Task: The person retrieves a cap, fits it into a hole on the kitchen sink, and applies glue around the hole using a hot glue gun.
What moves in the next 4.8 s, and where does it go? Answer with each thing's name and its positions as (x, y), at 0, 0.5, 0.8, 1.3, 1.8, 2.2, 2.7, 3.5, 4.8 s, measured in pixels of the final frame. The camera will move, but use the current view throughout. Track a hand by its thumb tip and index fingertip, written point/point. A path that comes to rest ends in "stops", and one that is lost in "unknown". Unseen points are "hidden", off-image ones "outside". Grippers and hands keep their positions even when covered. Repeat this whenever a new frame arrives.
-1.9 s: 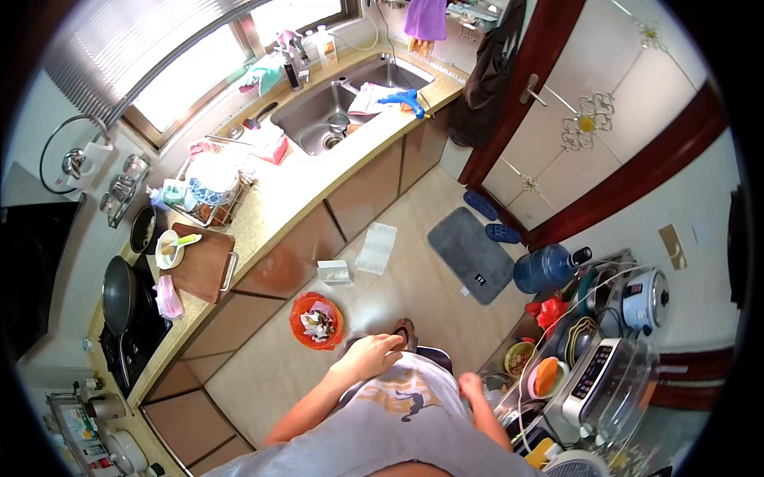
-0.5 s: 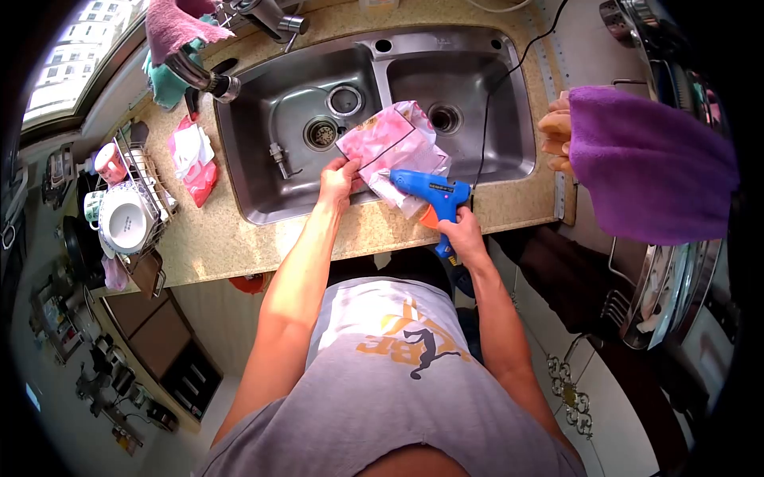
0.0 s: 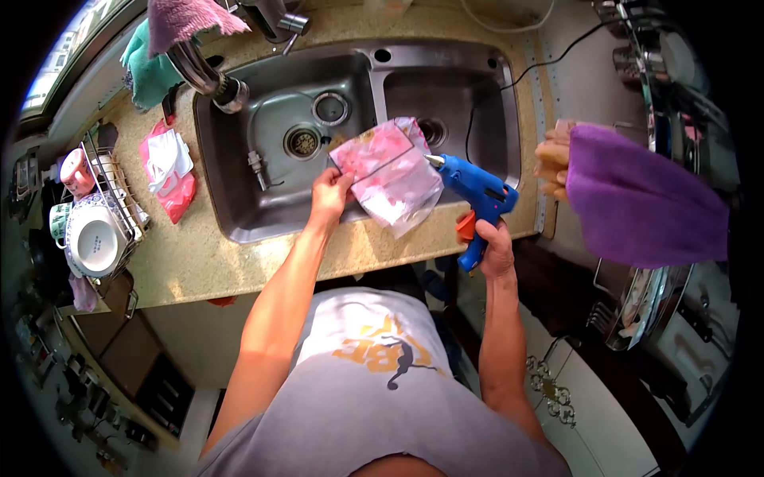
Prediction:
blue hot glue gun: (481, 196) (459, 86) (448, 75) (433, 69) (427, 71) stops
right hand: (476, 225)/(464, 210) (446, 110)/(438, 87) (436, 95)/(426, 78) (418, 81)/(414, 76) (413, 82)/(410, 79) (412, 84)/(410, 81) (410, 86)/(409, 86) stops

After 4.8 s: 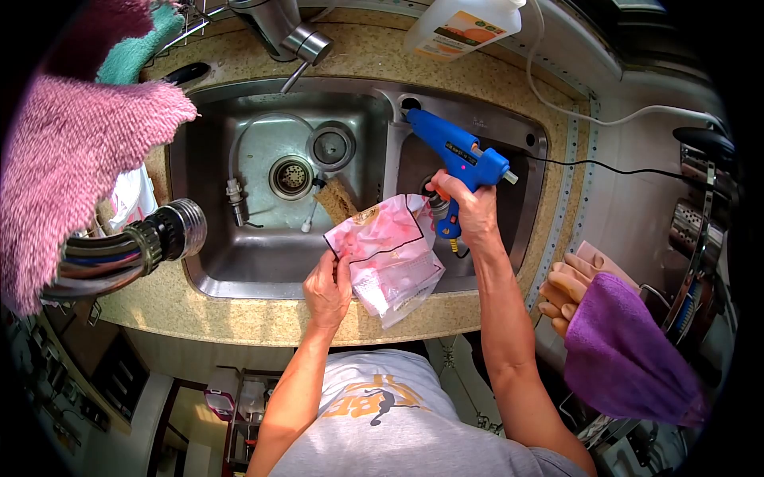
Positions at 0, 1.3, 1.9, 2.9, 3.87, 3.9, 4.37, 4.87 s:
blue hot glue gun: (461, 154) (461, 156) (462, 158) (464, 162) (468, 166) stops
right hand: (441, 177)/(441, 173) (441, 179)/(440, 175) (442, 180)/(443, 174) (443, 184)/(445, 177) (447, 189)/(447, 183) (447, 188)/(447, 183) (452, 188)/(451, 183) (453, 186)/(454, 183)

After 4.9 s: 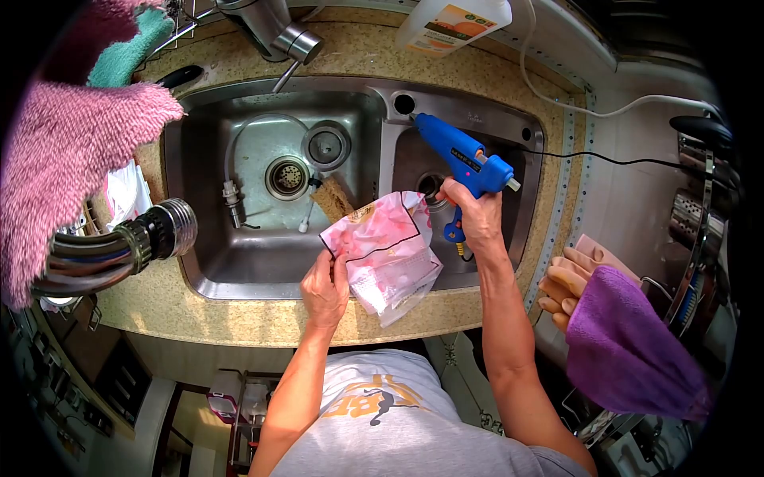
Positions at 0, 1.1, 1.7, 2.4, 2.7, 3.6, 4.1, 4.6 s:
blue hot glue gun: (467, 161) (472, 157) (474, 152) (474, 148) (473, 147) (471, 141) (468, 138) (466, 136)
right hand: (447, 182)/(448, 178) (453, 176)/(451, 176) (455, 171)/(454, 173) (454, 168)/(454, 169) (453, 169)/(454, 169) (452, 162)/(452, 168) (449, 160)/(450, 164) (445, 160)/(448, 161)

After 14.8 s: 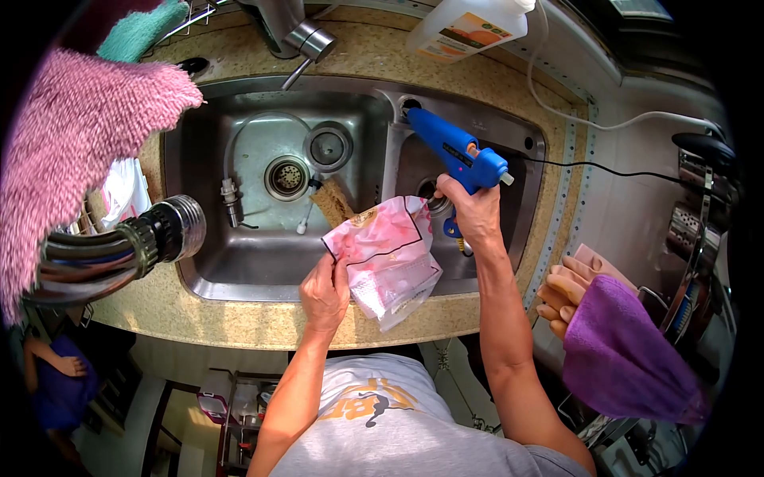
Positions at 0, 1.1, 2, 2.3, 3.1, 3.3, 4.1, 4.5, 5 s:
blue hot glue gun: (460, 155) (464, 147) (473, 147) (469, 145) (474, 147) (474, 149) (478, 153) (477, 158) (476, 162)
right hand: (441, 179)/(446, 170) (444, 168)/(449, 163) (454, 166)/(458, 162) (449, 166)/(452, 164) (454, 167)/(460, 163) (455, 170)/(459, 164) (457, 176)/(462, 170) (459, 180)/(463, 171) (457, 185)/(462, 176)

